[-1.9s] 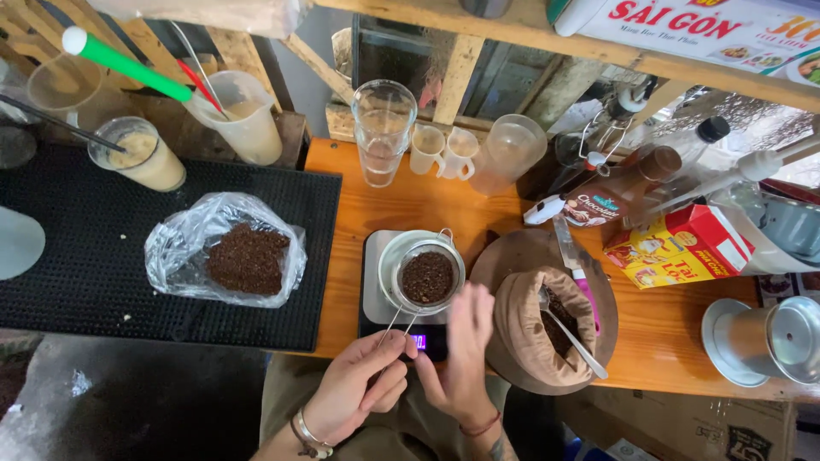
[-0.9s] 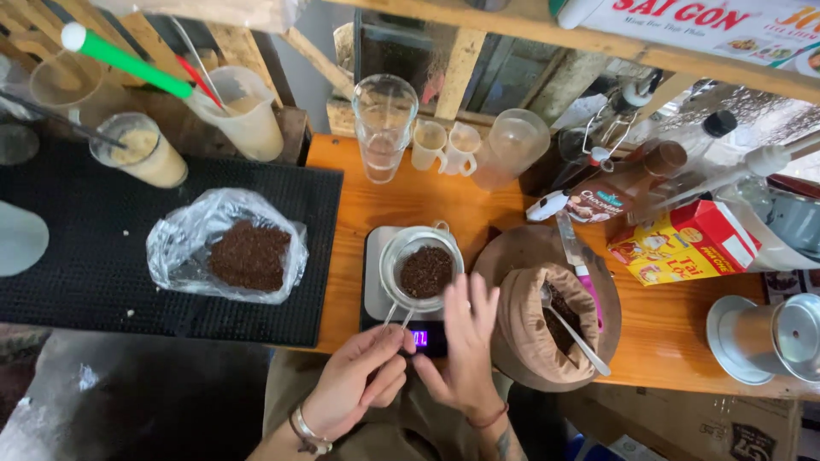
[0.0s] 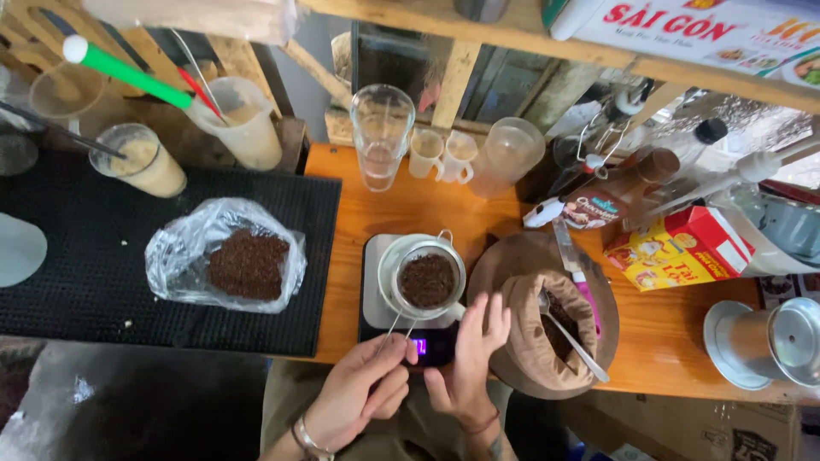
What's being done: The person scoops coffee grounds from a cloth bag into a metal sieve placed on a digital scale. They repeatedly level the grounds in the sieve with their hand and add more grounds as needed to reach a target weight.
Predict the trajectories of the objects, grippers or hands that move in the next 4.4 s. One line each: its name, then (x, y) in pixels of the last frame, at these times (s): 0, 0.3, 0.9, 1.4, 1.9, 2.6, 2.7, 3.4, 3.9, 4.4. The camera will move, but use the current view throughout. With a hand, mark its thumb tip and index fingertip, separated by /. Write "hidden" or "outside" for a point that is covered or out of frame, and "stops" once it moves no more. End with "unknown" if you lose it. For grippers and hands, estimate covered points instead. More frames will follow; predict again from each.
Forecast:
right hand: (426, 360)/(467, 296) (430, 351)/(462, 293) (424, 345)/(458, 283) (426, 351)/(464, 290) (426, 351)/(461, 290) (428, 356)/(464, 296) (425, 353)/(459, 293) (424, 358)/(456, 297) (423, 352)/(450, 292) (426, 354)/(457, 295)

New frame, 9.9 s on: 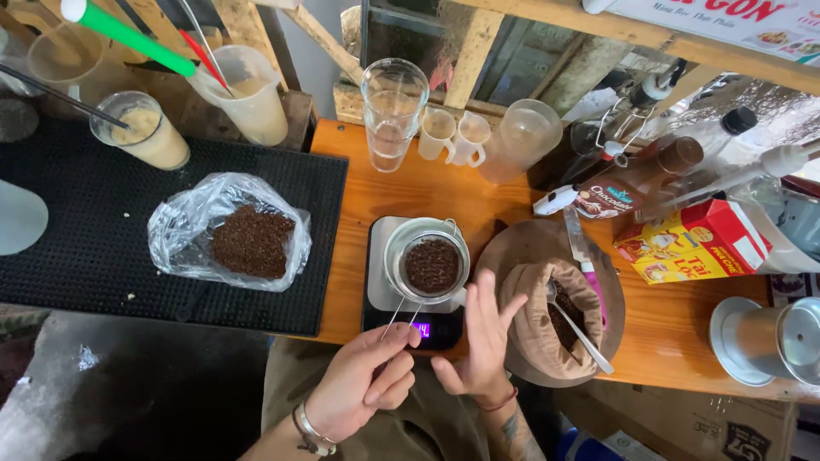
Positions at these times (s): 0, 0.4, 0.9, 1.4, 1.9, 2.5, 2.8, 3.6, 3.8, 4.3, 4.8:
left hand: (406, 327)/(416, 345) (405, 326)/(417, 345) (409, 332)/(421, 357) (412, 331)/(424, 356) (409, 330)/(422, 354) (410, 331)/(424, 355) (411, 333)/(424, 356) (411, 333)/(425, 356) (414, 335)/(428, 357) (411, 332)/(425, 353) (416, 339)/(429, 359)
right hand: (431, 352)/(469, 283) (433, 343)/(457, 270) (419, 327)/(427, 279) (418, 316)/(423, 274) (425, 307)/(431, 272) (418, 309)/(428, 270) (417, 308)/(426, 274) (428, 305)/(435, 274) (418, 312)/(425, 280) (416, 308)/(420, 277) (415, 313)/(420, 276)

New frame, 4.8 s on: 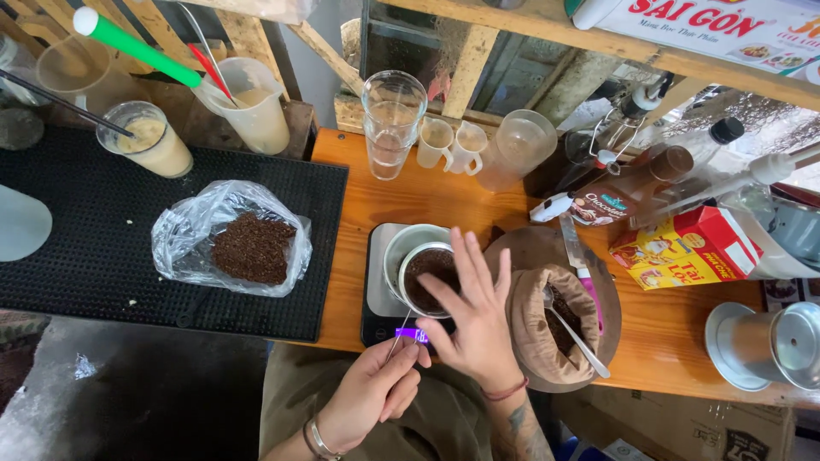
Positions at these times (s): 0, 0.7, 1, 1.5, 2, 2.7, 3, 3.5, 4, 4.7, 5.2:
left hand: (414, 345)/(428, 365) (409, 336)/(423, 359) (409, 337)/(423, 359) (410, 338)/(424, 360) (409, 337)/(422, 358) (405, 333)/(415, 351) stops
right hand: (414, 319)/(418, 283) (416, 313)/(420, 281) (420, 308)/(424, 277) (429, 307)/(431, 270) (424, 304)/(427, 275) (444, 352)/(476, 274) (439, 357)/(476, 289) (434, 347)/(474, 283) (434, 348)/(474, 287) (427, 347)/(465, 284) (433, 350)/(472, 287)

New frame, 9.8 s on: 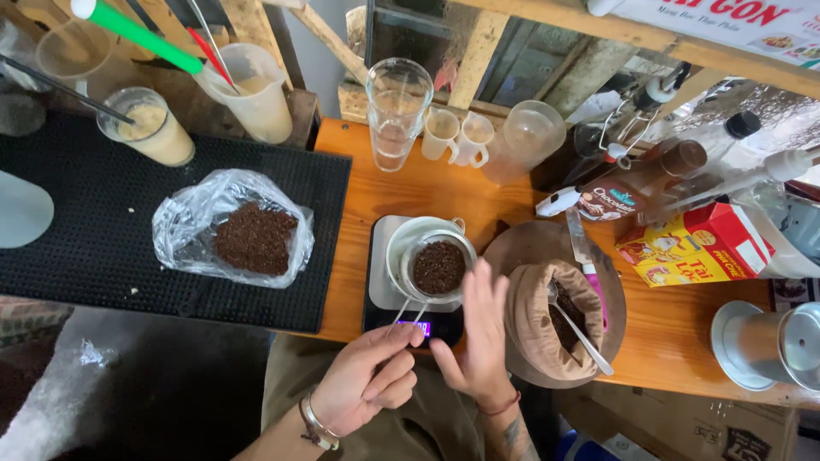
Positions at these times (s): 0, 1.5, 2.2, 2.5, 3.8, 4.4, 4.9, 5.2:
small metal sieve: (437, 269) (417, 267) (226, 252) (225, 227) (226, 226) (200, 228) (348, 246) (417, 264)
left hand: (409, 330)/(418, 349) (387, 332)/(400, 350) (215, 316)/(236, 326) (218, 285)/(236, 301) (203, 298)/(208, 301) (198, 307)/(220, 314) (344, 333)/(360, 344) (396, 338)/(413, 358)
right hand: (437, 346)/(478, 284) (473, 338)/(509, 274) (479, 337)/(510, 279) (473, 341)/(510, 280) (475, 352)/(513, 289) (474, 337)/(505, 283) (525, 367)/(525, 347) (613, 358)/(628, 353)

